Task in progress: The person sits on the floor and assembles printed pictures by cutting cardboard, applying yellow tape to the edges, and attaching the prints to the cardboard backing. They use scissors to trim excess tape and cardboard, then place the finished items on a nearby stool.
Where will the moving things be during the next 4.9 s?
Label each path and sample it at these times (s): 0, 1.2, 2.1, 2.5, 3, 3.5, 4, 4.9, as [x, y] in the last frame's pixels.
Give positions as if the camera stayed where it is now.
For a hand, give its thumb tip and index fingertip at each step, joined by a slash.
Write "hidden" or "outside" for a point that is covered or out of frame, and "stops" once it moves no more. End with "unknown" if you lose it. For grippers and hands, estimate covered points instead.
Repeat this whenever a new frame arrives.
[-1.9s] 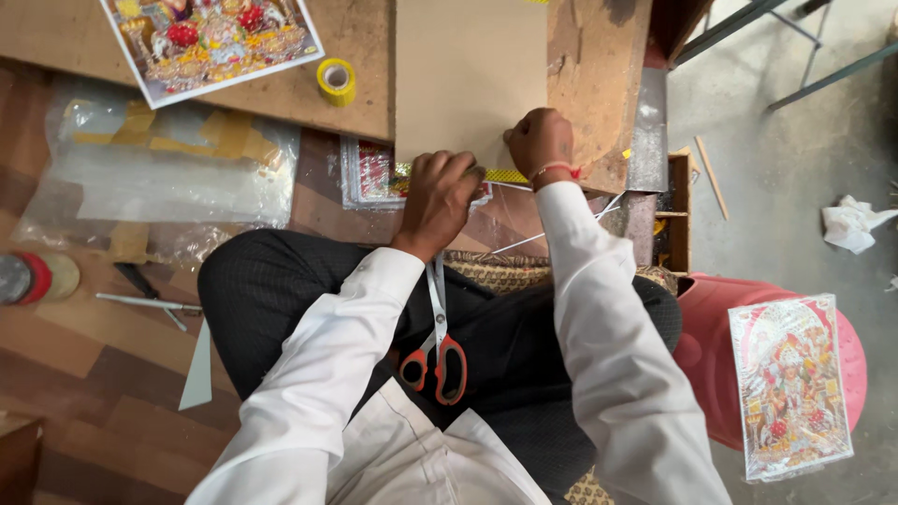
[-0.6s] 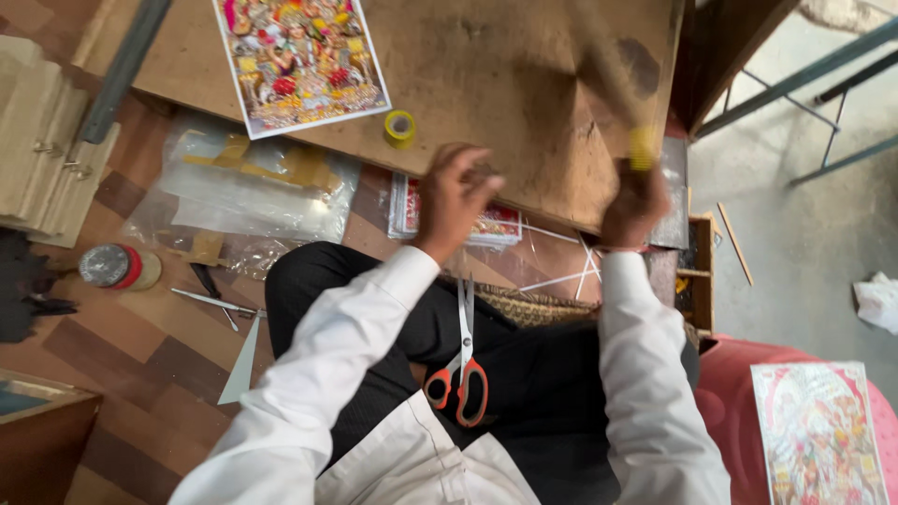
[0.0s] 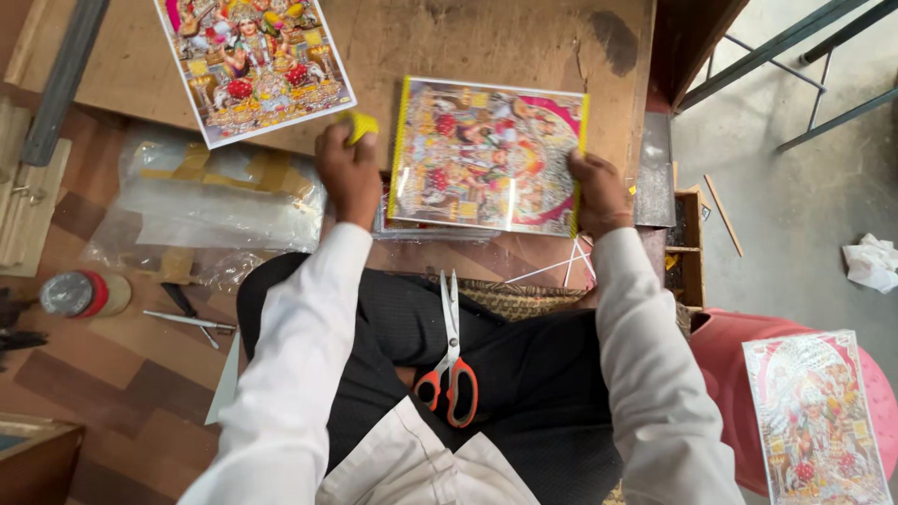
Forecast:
cardboard-backed picture with yellow taped edges: [488, 156] [477, 141] stops
yellow tape roll: [361, 129] [474, 233] [368, 224] [368, 218] [373, 220] [372, 220] [378, 213] [377, 213]
left hand: [375, 135]/[359, 125] [473, 252]/[471, 231] [395, 231]/[369, 227] [392, 217]/[382, 209] stops
right hand: [574, 150]/[559, 150] [496, 232]/[493, 224] [569, 218]/[571, 223] [571, 215]/[570, 223] [574, 213]/[573, 224] stops

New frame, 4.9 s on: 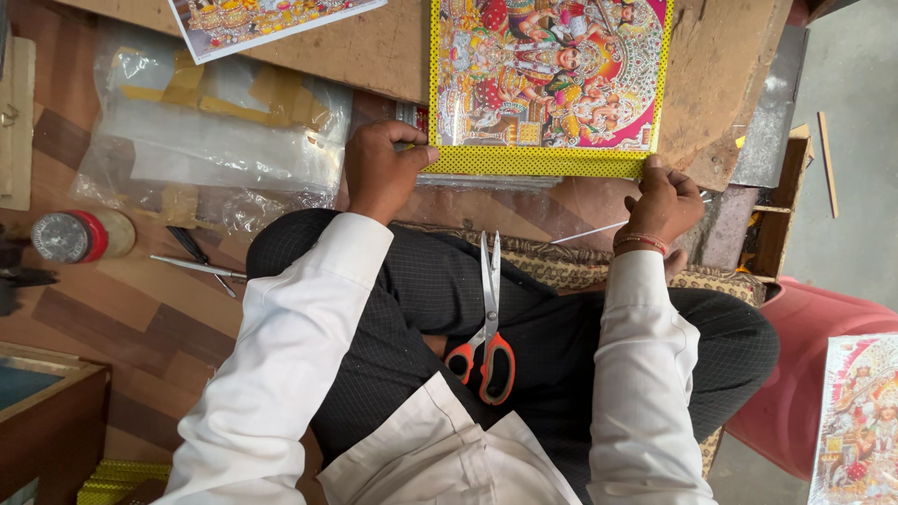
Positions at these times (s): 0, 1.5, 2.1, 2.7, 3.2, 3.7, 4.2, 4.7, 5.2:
yellow tape roll: [413, 154] [404, 163] [429, 179] [428, 177] [430, 180] [431, 181] [433, 177] [399, 118] [354, 43]
orange-handled scissors: [490, 324] [490, 324] [488, 324] [488, 324] [484, 325] [472, 273] [469, 246] [468, 257] [485, 333]
left hand: [435, 150]/[424, 143] [426, 141]/[425, 133] [451, 151]/[453, 150] [452, 149]/[452, 148] [455, 149]/[462, 145] [456, 149]/[458, 151] [457, 148]/[460, 145] [441, 130]/[448, 130] [439, 75]/[410, 37]
right hand: [655, 157]/[655, 170] [572, 192]/[659, 139] [460, 367]/[480, 357] [464, 356]/[494, 332] [474, 350]/[504, 321] [484, 300]/[465, 273] [476, 274]/[469, 248] [472, 288]/[473, 257] [482, 382]/[477, 357]

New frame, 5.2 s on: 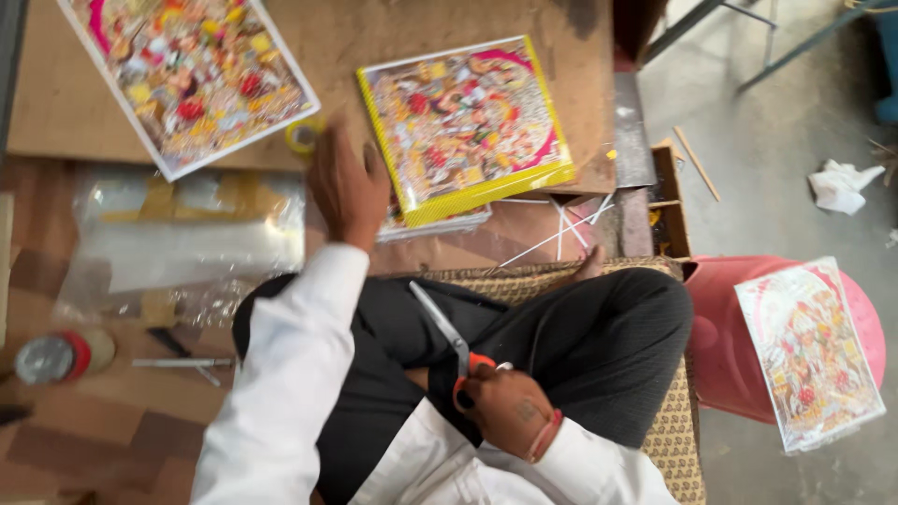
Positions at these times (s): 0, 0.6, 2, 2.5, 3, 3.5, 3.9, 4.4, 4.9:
cardboard-backed picture with yellow taped edges: [464, 128] [521, 146] [496, 112] [500, 123] [505, 126] [484, 130] [480, 128] [509, 126] [495, 128]
left hand: [374, 152]/[345, 129] [476, 201]/[485, 207] [394, 32]/[386, 54] [398, 60]/[389, 85] [402, 49]/[387, 91] [406, 55]/[392, 100] [334, 34]/[339, 47] [490, 109]/[502, 86] [441, 89]/[465, 76]
right hand: [472, 402]/[462, 379] [481, 238]/[481, 224] [633, 71]/[633, 87] [637, 97]/[635, 114] [606, 86]/[628, 46] [511, 80]/[539, 95] [506, 80]/[532, 95] [539, 83]/[536, 63] [542, 109]/[541, 91]

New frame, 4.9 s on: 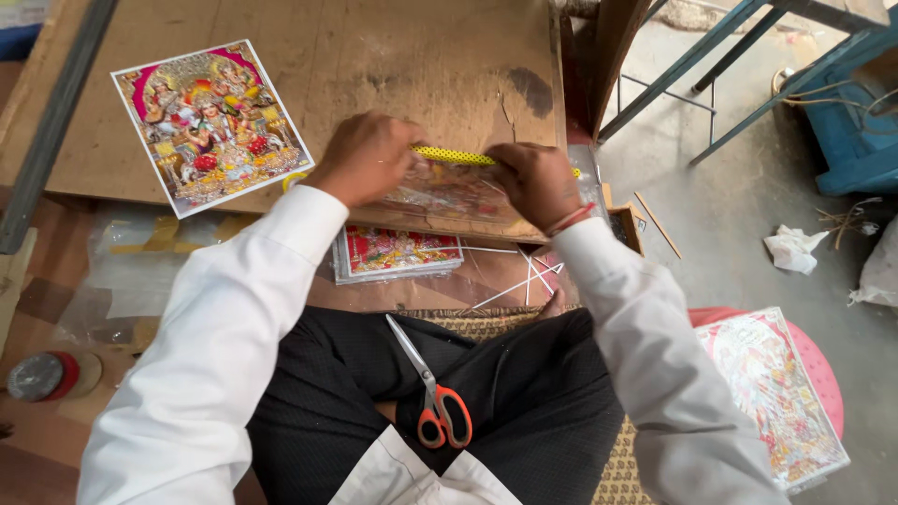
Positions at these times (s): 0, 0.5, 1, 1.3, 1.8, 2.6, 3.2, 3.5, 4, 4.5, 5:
cardboard-backed picture with yellow taped edges: [452, 182] [458, 177] [458, 182] [463, 185] [458, 167] [430, 186] stops
yellow tape roll: [293, 182] [293, 182] [293, 182] [293, 182] [293, 182] [293, 182] [406, 238] [437, 283] [435, 285] [335, 264] [340, 267]
left hand: [408, 151]/[429, 142] [393, 144]/[358, 114] [348, 120]/[361, 130] [352, 128]/[354, 121] [381, 175]/[366, 169] [358, 232]/[353, 232] [401, 253]/[394, 236] [430, 300]/[429, 282] [443, 305]/[427, 296] [360, 276]/[334, 273] [354, 264]/[342, 256]
right hand: [492, 169]/[491, 155] [548, 172]/[567, 151] [581, 153]/[555, 154] [586, 153]/[553, 148] [513, 211]/[514, 205] [505, 238]/[502, 233] [473, 281]/[468, 269] [456, 282]/[447, 271] [458, 280]/[456, 280] [518, 263]/[516, 268] [518, 257]/[515, 264]

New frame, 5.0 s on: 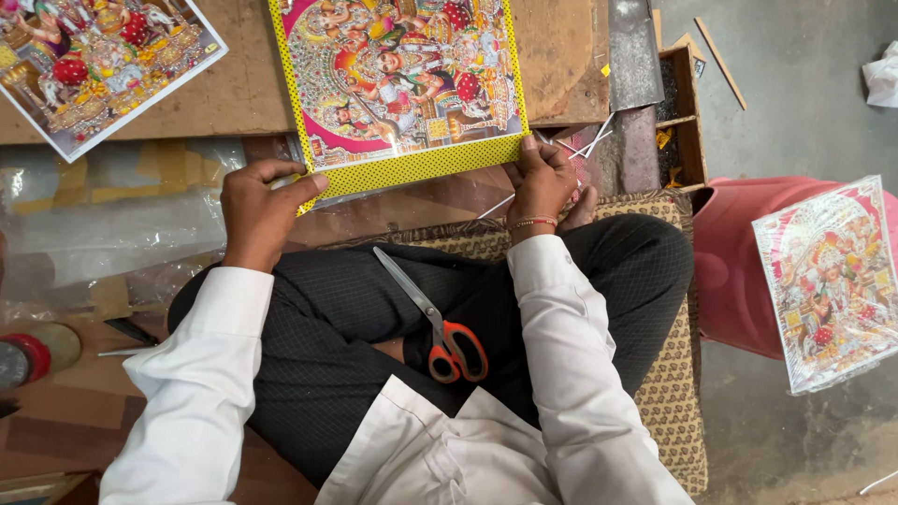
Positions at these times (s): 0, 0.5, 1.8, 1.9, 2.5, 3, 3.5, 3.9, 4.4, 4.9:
yellow tape roll: [296, 196] [297, 195] [303, 185] [303, 185] [305, 185] [299, 190] [308, 184] [316, 187] [327, 187] [330, 185]
left hand: [320, 181]/[303, 171] [318, 180]/[305, 170] [324, 170]/[311, 160] [325, 171]/[312, 160] [325, 172]/[312, 162] [324, 168]/[316, 155] [325, 159]/[327, 152] [332, 161]/[337, 155] [340, 154]/[344, 150] [348, 159]/[351, 155]
right hand: [533, 137]/[529, 147] [533, 137]/[530, 145] [538, 133]/[538, 143] [538, 132]/[538, 143] [536, 132]/[540, 140] [538, 129]/[540, 122] [350, 205]/[332, 153] [491, 180]/[525, 106] [545, 105]/[554, 61] [448, 364]/[461, 338]

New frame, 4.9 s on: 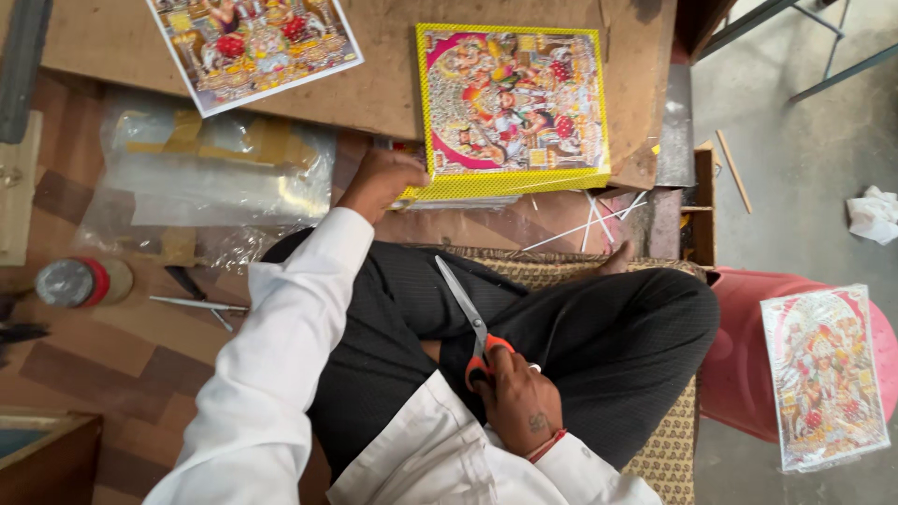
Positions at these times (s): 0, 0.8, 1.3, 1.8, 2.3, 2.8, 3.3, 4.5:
cardboard-backed picture with yellow taped edges: [514, 108] [514, 108] [514, 108] [514, 108] [514, 108] [591, 149] [593, 157] [549, 87]
yellow tape roll: [406, 195] [415, 189] [416, 190] [385, 135] [342, 106] stops
orange-handled scissors: [478, 330] [435, 271] [435, 253] [444, 278] [471, 332] [479, 333] stops
left hand: [424, 178]/[425, 175] [425, 174]/[425, 172] [425, 176]/[427, 169] [393, 142]/[388, 131] [423, 139]/[409, 142] [531, 207]/[530, 212] [542, 83]/[531, 26] [433, 21]/[426, 36]
right hand: [477, 380]/[495, 357] [445, 283]/[424, 286] [437, 267]/[429, 262] [444, 309]/[446, 282] [466, 368]/[470, 328] [550, 213]/[537, 216] [730, 173]/[743, 153] [695, 74]/[692, 76]

